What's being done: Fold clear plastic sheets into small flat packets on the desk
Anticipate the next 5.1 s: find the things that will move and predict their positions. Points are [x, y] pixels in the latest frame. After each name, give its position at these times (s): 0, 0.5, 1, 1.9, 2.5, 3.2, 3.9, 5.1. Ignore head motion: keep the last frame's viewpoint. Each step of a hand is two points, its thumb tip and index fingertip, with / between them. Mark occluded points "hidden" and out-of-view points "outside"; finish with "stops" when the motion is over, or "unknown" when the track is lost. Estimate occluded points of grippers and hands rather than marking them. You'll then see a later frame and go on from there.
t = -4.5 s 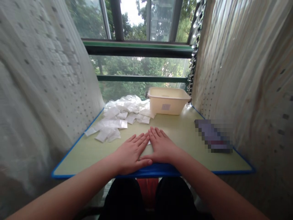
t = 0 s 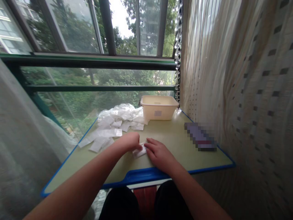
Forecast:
clear plastic sheet: [141, 150] [143, 151] [145, 125] [144, 127] stops
left hand: [141, 149]/[138, 147] [143, 149]/[139, 149] [145, 123]/[146, 125] [143, 127]/[143, 129] [143, 129]/[142, 129] [143, 126]/[144, 130] [145, 131]/[145, 132] [141, 128]/[142, 129]
right hand: [148, 149]/[143, 144] [153, 144]/[152, 138] [148, 126]/[147, 127] [148, 126]/[146, 125] [148, 127]/[147, 126] [148, 125]/[148, 124] [148, 126]/[146, 124] [150, 132]/[144, 127]

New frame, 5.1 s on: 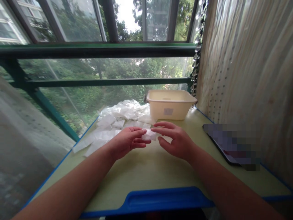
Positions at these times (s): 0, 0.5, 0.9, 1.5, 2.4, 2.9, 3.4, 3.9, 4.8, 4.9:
clear plastic sheet: [149, 134] [150, 137] [151, 138] [149, 135] [152, 143] [152, 150] [151, 136] [151, 145] [156, 144] [156, 144]
left hand: [147, 132]/[149, 133] [149, 134]/[150, 136] [153, 139]/[152, 139] [145, 131]/[148, 134] [153, 144]/[152, 144] [153, 149]/[152, 149] [151, 140]/[152, 141] [154, 145]/[151, 147] [157, 143]/[156, 136] [157, 141]/[154, 133]
right hand: [159, 138]/[151, 131] [156, 139]/[155, 139] [157, 139]/[157, 139] [158, 142]/[154, 143] [155, 145]/[152, 143] [153, 149]/[154, 153] [153, 137]/[153, 141] [152, 144]/[154, 146] [158, 140]/[158, 139] [158, 139]/[158, 142]

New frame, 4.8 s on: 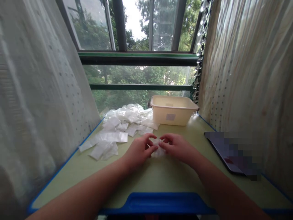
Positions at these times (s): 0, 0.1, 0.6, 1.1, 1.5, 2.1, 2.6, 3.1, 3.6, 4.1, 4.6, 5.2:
clear plastic sheet: [158, 148] [158, 148] [158, 145] [161, 151] [156, 155] [152, 151] [153, 153] [153, 152] [153, 152] [153, 152] [152, 151] [152, 149]
left hand: [159, 147]/[158, 140] [159, 145]/[156, 137] [159, 148]/[158, 148] [160, 154]/[159, 154] [154, 154]/[154, 154] [149, 147]/[152, 145] [152, 157]/[152, 160] [153, 173]/[156, 155] [152, 175]/[156, 154] [152, 176]/[155, 157] stops
right hand: [160, 144]/[159, 143] [160, 143]/[160, 146] [160, 138]/[160, 139] [160, 143]/[162, 146] [160, 149]/[160, 151] [157, 157]/[153, 156] [156, 151]/[151, 151] [158, 152]/[151, 147] [151, 165]/[148, 146] [153, 161]/[151, 144] [154, 159]/[152, 143] [154, 157]/[155, 141]

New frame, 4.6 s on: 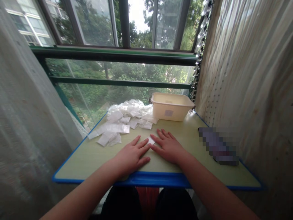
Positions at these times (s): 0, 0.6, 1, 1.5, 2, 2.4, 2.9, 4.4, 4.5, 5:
clear plastic sheet: [151, 141] [151, 139] [150, 138] [149, 136] [148, 139] [148, 140] [150, 142] [147, 154] [147, 154] [149, 157]
left hand: [150, 159]/[152, 144] [149, 159]/[152, 145] [148, 156]/[151, 143] [147, 156]/[151, 139] [139, 146]/[140, 144] [146, 144]/[146, 133] [148, 147]/[150, 142] [144, 149]/[146, 154] [145, 150]/[146, 154] [148, 158]/[146, 162]
right hand: [152, 146]/[151, 135] [152, 146]/[153, 133] [153, 144]/[155, 130] [157, 140]/[153, 135] [154, 144]/[150, 139] [154, 144]/[150, 140] [154, 142]/[150, 138] [153, 156]/[150, 155] [152, 156]/[150, 155] [154, 158]/[149, 152]

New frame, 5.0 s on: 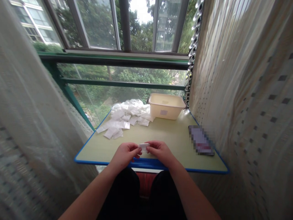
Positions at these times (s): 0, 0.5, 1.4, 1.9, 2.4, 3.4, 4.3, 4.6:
clear plastic sheet: [143, 148] [148, 141] [163, 97] hidden hidden hidden hidden hidden
clear plastic sheet: hidden hidden hidden hidden [126, 123] [151, 120] [150, 127] [158, 125]
left hand: [143, 149]/[142, 152] [147, 141]/[147, 145] [161, 97]/[160, 96] [138, 106]/[140, 106] [123, 117]/[125, 118] [149, 125]/[149, 126] [150, 124]/[156, 122] [149, 119]/[152, 114]
right hand: [147, 148]/[144, 145] [150, 142]/[149, 145] [166, 99]/[166, 101] [155, 98]/[155, 96] [130, 123]/[130, 120] [153, 121]/[154, 113] [160, 125]/[158, 124] [157, 126]/[158, 130]

